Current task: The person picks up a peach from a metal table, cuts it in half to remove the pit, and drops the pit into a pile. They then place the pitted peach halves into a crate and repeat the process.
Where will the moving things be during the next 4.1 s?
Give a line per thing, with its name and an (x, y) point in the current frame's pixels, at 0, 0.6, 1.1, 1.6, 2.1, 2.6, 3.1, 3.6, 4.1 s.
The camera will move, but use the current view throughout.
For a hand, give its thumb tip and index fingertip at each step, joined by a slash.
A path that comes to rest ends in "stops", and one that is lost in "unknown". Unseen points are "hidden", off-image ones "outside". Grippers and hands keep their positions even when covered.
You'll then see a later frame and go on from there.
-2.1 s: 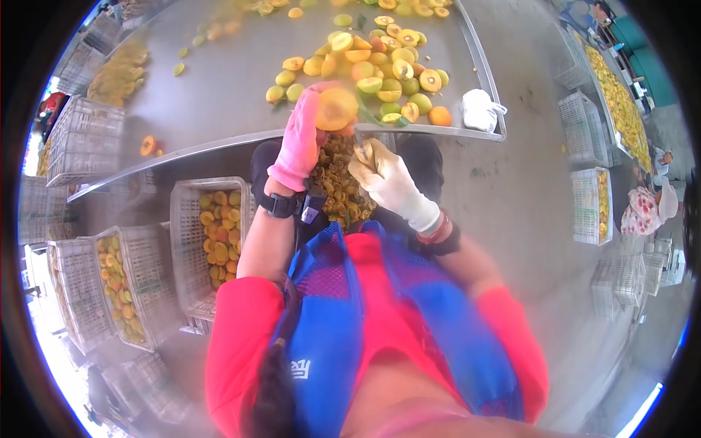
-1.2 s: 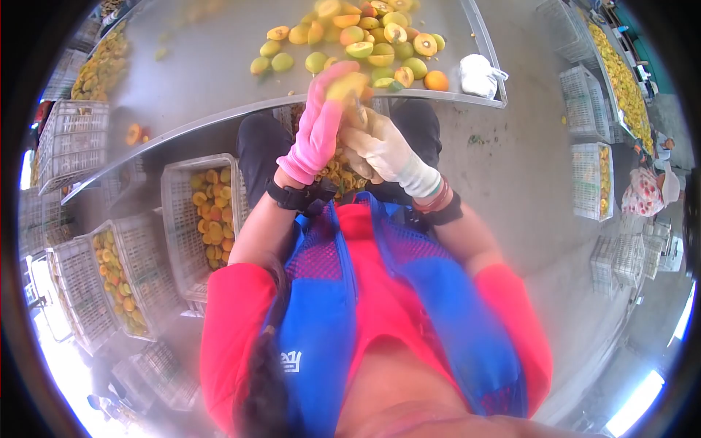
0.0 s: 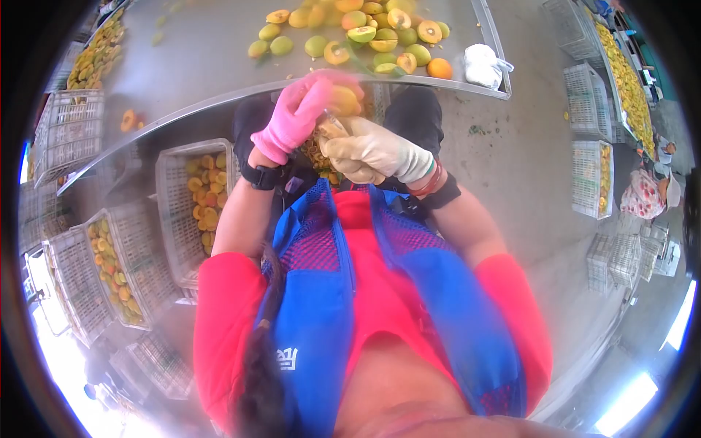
small pitting knife: (331, 124) (336, 146) (356, 123) (366, 101) (365, 87) (361, 93) (348, 108) (345, 100) (342, 109)
yellow-green peach half: (337, 53) (337, 53) (341, 48) (346, 44) (339, 51) (329, 62) (314, 79) (310, 89) (321, 92)
left hand: (326, 81)/(355, 89) (209, 119)/(195, 117) (342, 57)/(332, 41) (351, 61)/(346, 43) (352, 100)/(355, 88) (339, 88)/(347, 96) (307, 64)/(320, 62) (302, 61)/(324, 66) (285, 63)/(343, 71)
right hand: (327, 147)/(331, 151) (344, 154)/(348, 145) (350, 136)/(360, 129) (358, 115)/(367, 106) (359, 100)/(367, 74) (359, 108)/(361, 85) (348, 122)/(352, 108) (341, 116)/(347, 100) (335, 127)/(335, 115)

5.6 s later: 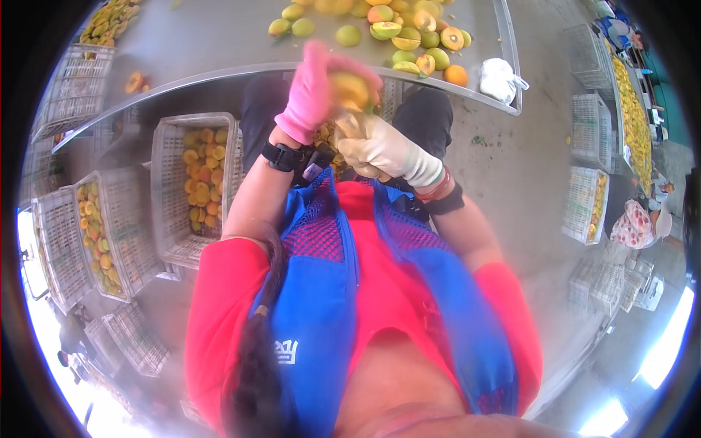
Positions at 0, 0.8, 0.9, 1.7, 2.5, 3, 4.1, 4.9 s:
small pitting knife: (346, 120) (334, 116) (336, 115) (354, 115) (378, 93) (391, 91) (378, 99) (371, 100)
yellow-green peach half: (348, 91) (278, 100) (251, 105) hidden hidden hidden hidden hidden
green-skinned peach half: (348, 35) (348, 35) (348, 35) hidden (353, 58) (373, 73) (370, 79) (377, 73)
left hand: (311, 41)/(367, 79) (227, 66)/(294, 77) (203, 80)/(263, 83) (366, 39)/(352, 23) (342, 46)/(360, 38) (374, 94)/(385, 49) (365, 58)/(389, 53) (360, 51)/(391, 54)
right hand: (341, 149)/(347, 150) (336, 135)/(331, 128) (338, 133)/(334, 126) (355, 128)/(364, 124) (368, 104)/(374, 99) (376, 107)/(369, 116) (363, 113)/(358, 112) (358, 108)/(356, 114)

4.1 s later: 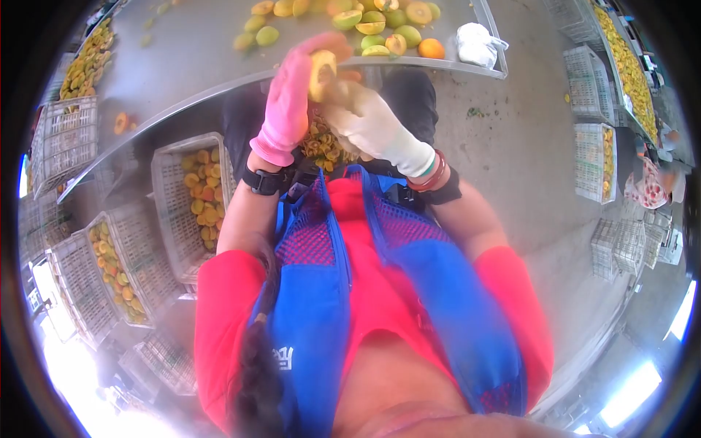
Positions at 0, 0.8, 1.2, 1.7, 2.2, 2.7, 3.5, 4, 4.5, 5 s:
small pitting knife: (337, 92) (329, 94) (326, 105) (314, 116) (308, 121) (326, 111) (379, 61) (381, 57) (335, 76) (337, 84)
green-skinned peach half: (322, 74) (326, 66) (331, 82) (246, 86) hidden hidden hidden hidden hidden hidden
yellowish peach half: (244, 42) (244, 42) (244, 42) (244, 42) (244, 42) (263, 44) (319, 56) (349, 65) (304, 63) (324, 66)
green peach half: (267, 36) (267, 36) (267, 36) (267, 36) (267, 36) (307, 31) (299, 44) (294, 53) stops
left hand: (303, 57)/(335, 43) (296, 51)/(338, 44) (306, 56)/(347, 71) (226, 67)/(256, 65) (233, 64)/(220, 53) (313, 38)/(296, 33) (311, 55)/(321, 35) (349, 76)/(347, 47) (302, 64)/(305, 40) (303, 55)/(329, 47)
right hand: (324, 109)/(321, 109) (317, 106)/(318, 112) (322, 130)/(321, 132) (318, 144)/(325, 146) (312, 141)/(318, 139) (326, 128)/(333, 128) (352, 77)/(361, 69) (352, 72)/(364, 66) (332, 102)/(343, 93) (324, 108)/(317, 94)

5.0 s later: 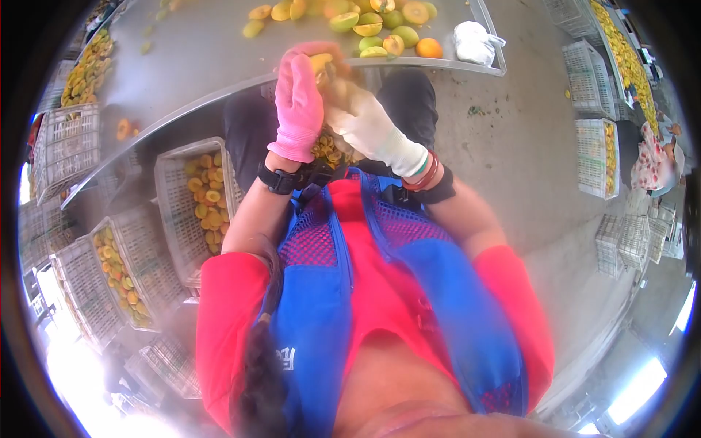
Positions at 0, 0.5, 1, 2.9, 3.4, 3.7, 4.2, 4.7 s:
small pitting knife: (334, 85) (331, 98) (337, 100) (324, 115) hidden hidden hidden (323, 103)
green peach half: (292, 56) (292, 56) (292, 56) (292, 56) (286, 65) (283, 71) (274, 85) (280, 89)
left hand: (299, 58)/(325, 50) (297, 56)/(329, 56) (304, 62)/(330, 58) (260, 73)/(258, 68) (312, 48)/(298, 40) (289, 37)/(290, 34) (260, 81)/(263, 63) (254, 80)/(283, 62)
right hand: (322, 110)/(314, 96) (329, 124)/(329, 127) (324, 115)/(323, 103) (330, 143)/(322, 133) (329, 129)/(329, 130) (344, 125)/(333, 122) (336, 117)/(336, 116) (319, 126)/(322, 125)

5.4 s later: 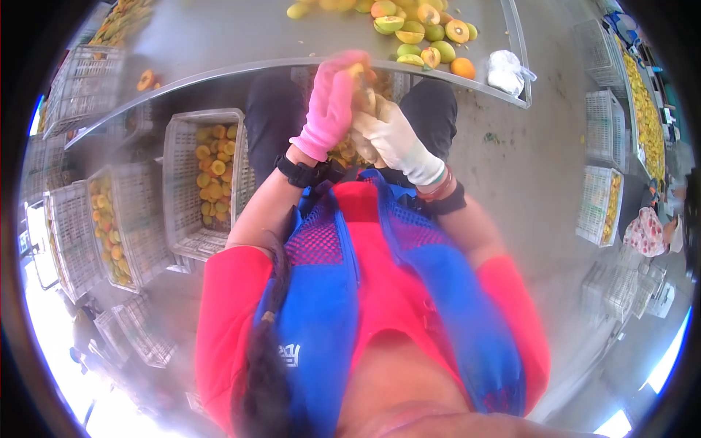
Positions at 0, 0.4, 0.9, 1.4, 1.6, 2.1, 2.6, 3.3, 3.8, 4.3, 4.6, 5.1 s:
small pitting knife: (366, 96) (369, 98) (353, 116) (347, 126) (351, 117) (373, 105) (418, 72) (397, 79) (380, 80) (378, 91) (377, 85) (381, 90)
green peach half: (359, 77) (369, 76) (357, 92) hidden hidden hidden hidden hidden hidden hidden hidden hidden
orange peach half: hidden hidden hidden outside outside (366, 13) (385, 34) (360, 76) (360, 65) (358, 65) (361, 59) (376, 58)
left hand: (344, 75)/(361, 60) (351, 71)/(370, 57) (341, 53)/(374, 90) (228, 80)/(228, 89) (239, 65)/(227, 58) outside (385, 51)/(374, 31) (370, 67)/(360, 57) (344, 43)/(369, 40) (357, 57)/(360, 41) (360, 64)/(364, 48) (361, 46)/(383, 45)
right hand: (352, 114)/(350, 117) (357, 116)/(356, 124) (348, 138)/(355, 142) (349, 146)/(355, 144) (352, 135)/(359, 130) (370, 119)/(376, 116) (397, 78)/(399, 75) (387, 93)/(386, 86) (369, 101)/(370, 95) (366, 107)/(370, 105) (366, 100)/(366, 93) (367, 112)/(357, 96)

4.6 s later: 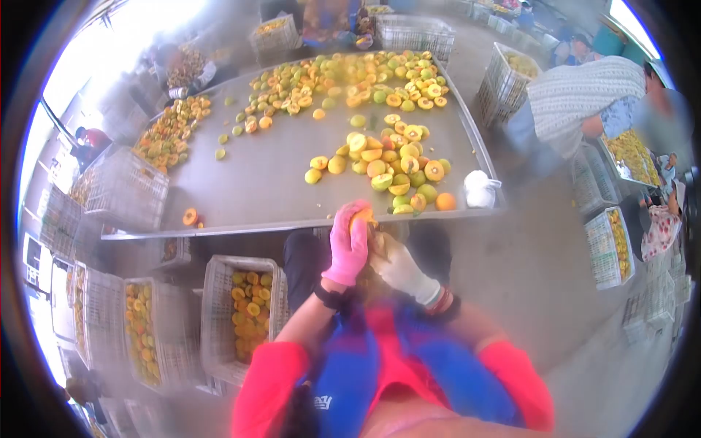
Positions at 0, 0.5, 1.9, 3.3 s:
small pitting knife: (376, 239) (378, 242) (414, 206) hidden
left hand: (363, 226)/(364, 213) (361, 214)/(375, 209) (258, 244)/(252, 233) (466, 119)/(452, 116)
right hand: (370, 251)/(370, 246) (371, 259)/(364, 249) (418, 212)/(416, 205) (580, 259)/(579, 263)

